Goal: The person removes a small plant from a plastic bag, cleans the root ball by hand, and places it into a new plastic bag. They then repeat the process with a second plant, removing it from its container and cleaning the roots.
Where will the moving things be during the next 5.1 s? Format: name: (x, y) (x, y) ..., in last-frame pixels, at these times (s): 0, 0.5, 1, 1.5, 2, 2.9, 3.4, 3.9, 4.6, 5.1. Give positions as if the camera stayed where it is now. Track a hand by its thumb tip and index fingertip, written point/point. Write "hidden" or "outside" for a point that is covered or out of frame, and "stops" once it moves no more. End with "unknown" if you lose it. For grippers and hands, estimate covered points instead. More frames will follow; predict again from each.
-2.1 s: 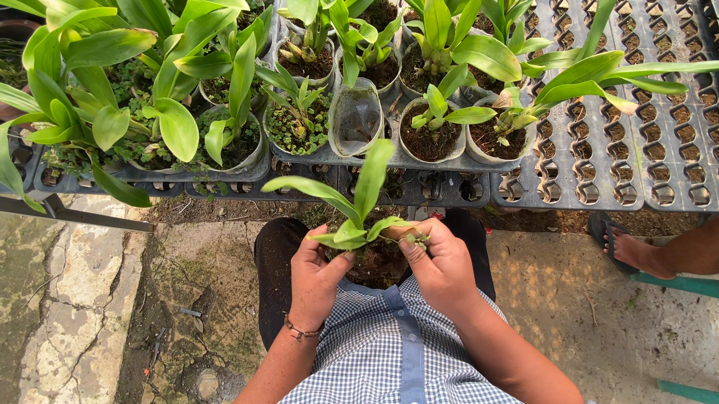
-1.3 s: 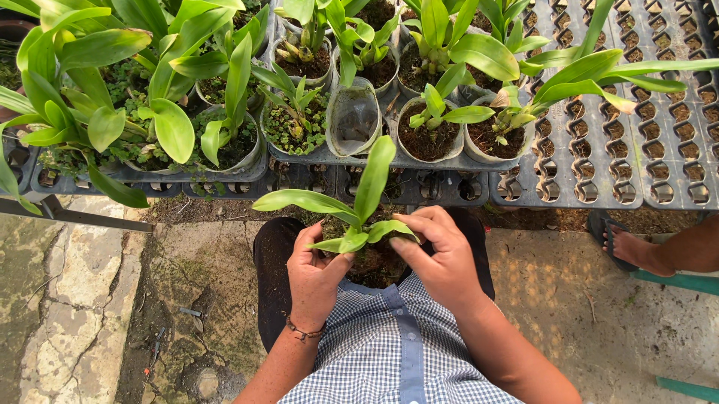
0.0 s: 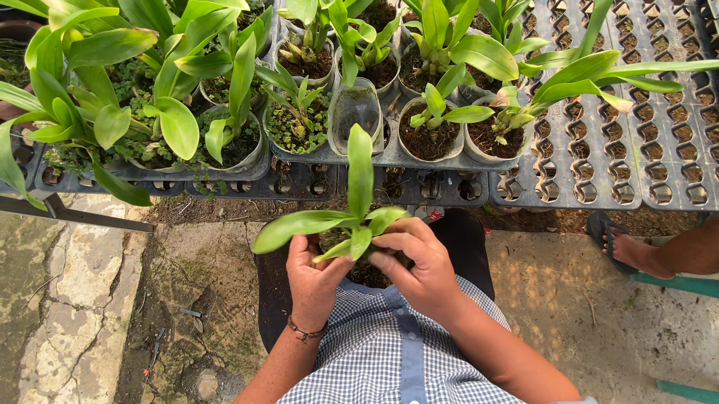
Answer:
small green plant with mossy root ball: (355, 232) (369, 221) (364, 225) (365, 225) (347, 224) (380, 235) (379, 242) (370, 234) stops
left hand: (355, 252)/(319, 214) (382, 275)/(347, 219) (370, 264)/(330, 234) (373, 267)/(334, 238) (361, 264)/(316, 240) (356, 269)/(334, 212) (365, 280)/(354, 238) (355, 271)/(339, 234) (367, 272)/(345, 243) (363, 270)/(341, 243)
right hand: (374, 255)/(374, 239) (405, 229)/(406, 221) (396, 235)/(388, 226) (393, 237)/(390, 237) (402, 228)/(400, 203) (398, 278)/(392, 218) (413, 266)/(394, 230) (399, 239)/(398, 230) (380, 243)/(375, 230) (386, 242)/(377, 232)

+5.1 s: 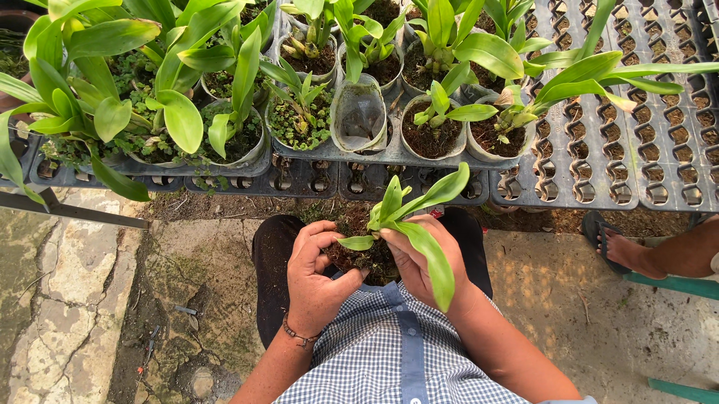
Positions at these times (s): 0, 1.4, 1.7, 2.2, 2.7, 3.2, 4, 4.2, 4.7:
small green plant with mossy root ball: (375, 237) (371, 231) (356, 224) (361, 217) (354, 236) (359, 216) (347, 241) (338, 247) (342, 239)
left hand: (364, 268)/(343, 241) (361, 265)/(335, 238) (344, 264)/(325, 232) (320, 247)/(323, 239) (354, 259)/(329, 225) (358, 266)/(329, 210) (362, 277)/(320, 217) (354, 276)/(314, 221) (342, 269)/(307, 226)
right hand: (389, 240)/(380, 230) (390, 240)/(392, 238) (417, 220)/(414, 218) (398, 244)/(406, 222) (403, 243)/(408, 232) (392, 243)/(391, 225) (373, 261)/(374, 254) (397, 256)/(390, 251) (374, 264)/(377, 254)

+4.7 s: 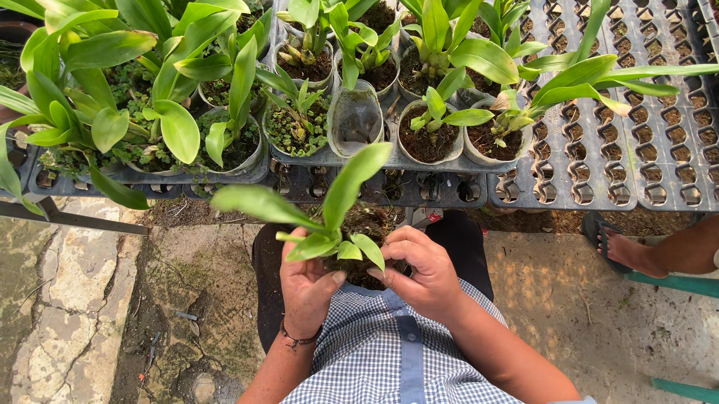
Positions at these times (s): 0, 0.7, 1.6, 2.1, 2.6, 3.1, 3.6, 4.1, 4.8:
small green plant with mossy root ball: (340, 245) (349, 260) (345, 251) (353, 256) (347, 248) (371, 225) (361, 230) (345, 240) (355, 257)
left hand: (342, 275)/(306, 232) (361, 279)/(335, 228) (348, 264)/(337, 233) (357, 278)/(338, 228) (355, 273)/(331, 235) (356, 266)/(331, 256) (368, 280)/(322, 225) (361, 275)/(323, 228) (358, 280)/(338, 238)
right hand: (373, 270)/(376, 260) (390, 258)/(379, 239) (395, 252)/(390, 234) (394, 251)/(386, 240) (431, 220)/(426, 213) (393, 254)/(399, 208) (394, 256)/(388, 217) (389, 260)/(388, 222) (378, 259)/(367, 243)

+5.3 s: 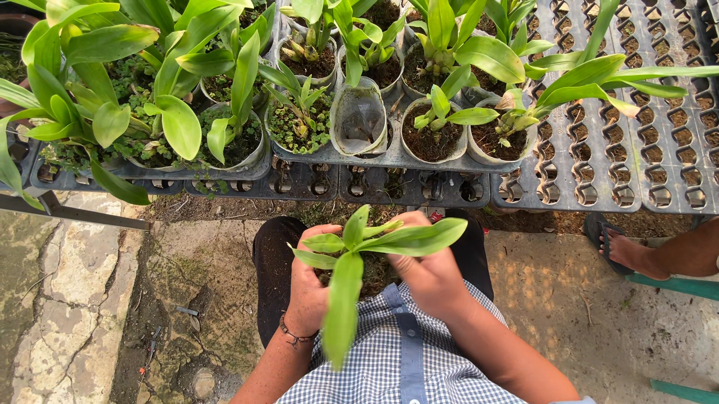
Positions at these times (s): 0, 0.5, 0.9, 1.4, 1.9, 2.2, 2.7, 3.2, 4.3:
small green plant with mossy root ball: (353, 255) (346, 244) (340, 248) (334, 247) (346, 254) (358, 261) (364, 272) (358, 246) (337, 237)
left hand: (362, 272)/(338, 230) (356, 268)/(323, 224) (355, 279)/(325, 230) (331, 273)/(322, 229) (338, 279)/(335, 224) (343, 281)/(351, 230) (351, 279)/(358, 236) (333, 252)/(326, 235) (357, 279)/(336, 207)
right hand: (388, 247)/(383, 251) (369, 268)/(370, 261) (411, 238)/(403, 243) (410, 230)/(411, 229) (404, 248)/(400, 241) (392, 242)/(385, 225) (391, 257)/(377, 223) (367, 288)/(369, 232) (364, 267)/(361, 221)

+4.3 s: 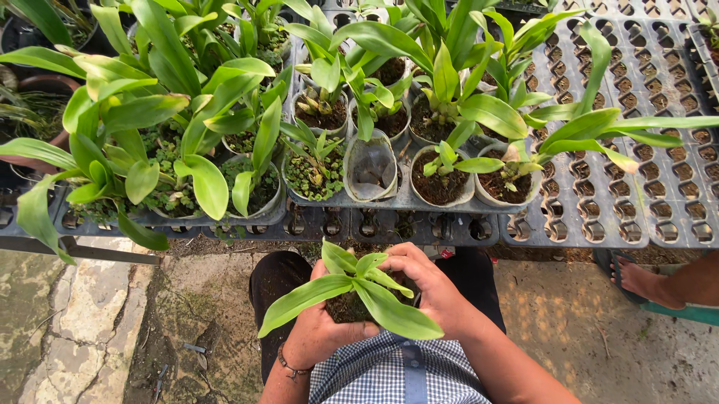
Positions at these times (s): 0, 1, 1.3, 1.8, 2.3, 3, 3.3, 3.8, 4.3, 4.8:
small green plant with mossy root ball: (355, 285) (292, 255) (293, 253) (289, 255) (294, 254) (276, 241) (287, 236) (317, 247) (319, 252) (334, 251)
translucent soft plastic pot: (371, 167) (378, 175) (384, 182) (364, 224) (364, 252) (364, 266) (356, 260) (359, 270) (357, 282) (364, 280)
left hand: (376, 329)/(352, 254) (320, 283)/(296, 239) (315, 285)/(289, 249) (299, 308)/(273, 241) (308, 291)/(284, 244) (287, 273)/(270, 236) (307, 265)/(296, 233) (334, 270)/(324, 249) (331, 269)/(325, 249) (352, 280)/(320, 247)
right hand: (382, 315)/(377, 269) (394, 205)/(401, 201) (396, 217)/(400, 220) (386, 269)/(387, 267) (383, 282)/(381, 285) (384, 303)/(387, 242) (398, 283)/(380, 254) (395, 286)/(370, 237) (379, 317)/(363, 240) (374, 305)/(366, 242)

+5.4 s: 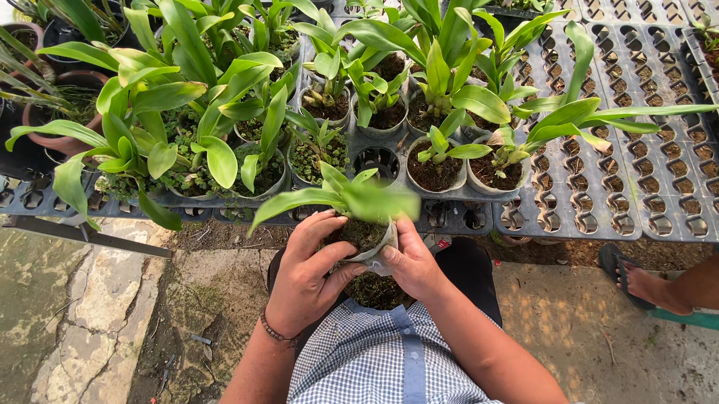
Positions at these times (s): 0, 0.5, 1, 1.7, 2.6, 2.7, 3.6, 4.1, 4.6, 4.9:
small green plant with mossy root ball: (353, 219) (355, 222) (352, 233) (358, 271) (358, 267) (356, 266) (365, 284) (363, 273) (367, 265) (364, 257)
translucent soft plastic pot: (368, 241) (368, 249) (369, 240) (348, 247) (348, 255) (346, 254) (358, 262) (347, 250) (353, 248) (351, 242)
left hand: (361, 266)/(355, 249) (352, 259)/(345, 255) (330, 255)/(330, 219) (342, 273)/(327, 228) (333, 255)/(338, 223) (328, 251)/(338, 228) (340, 260)/(357, 245) (341, 260)/(339, 217) (345, 248)/(353, 231) (351, 262)/(338, 214)
right hand: (388, 251)/(374, 211) (366, 285)/(370, 212) (365, 281)/(381, 207) (372, 275)/(359, 217) (368, 265)/(358, 228) (361, 271)/(359, 230) (363, 256)/(355, 235) (371, 247)/(365, 233) (372, 244)/(368, 225) (376, 236)/(370, 229)

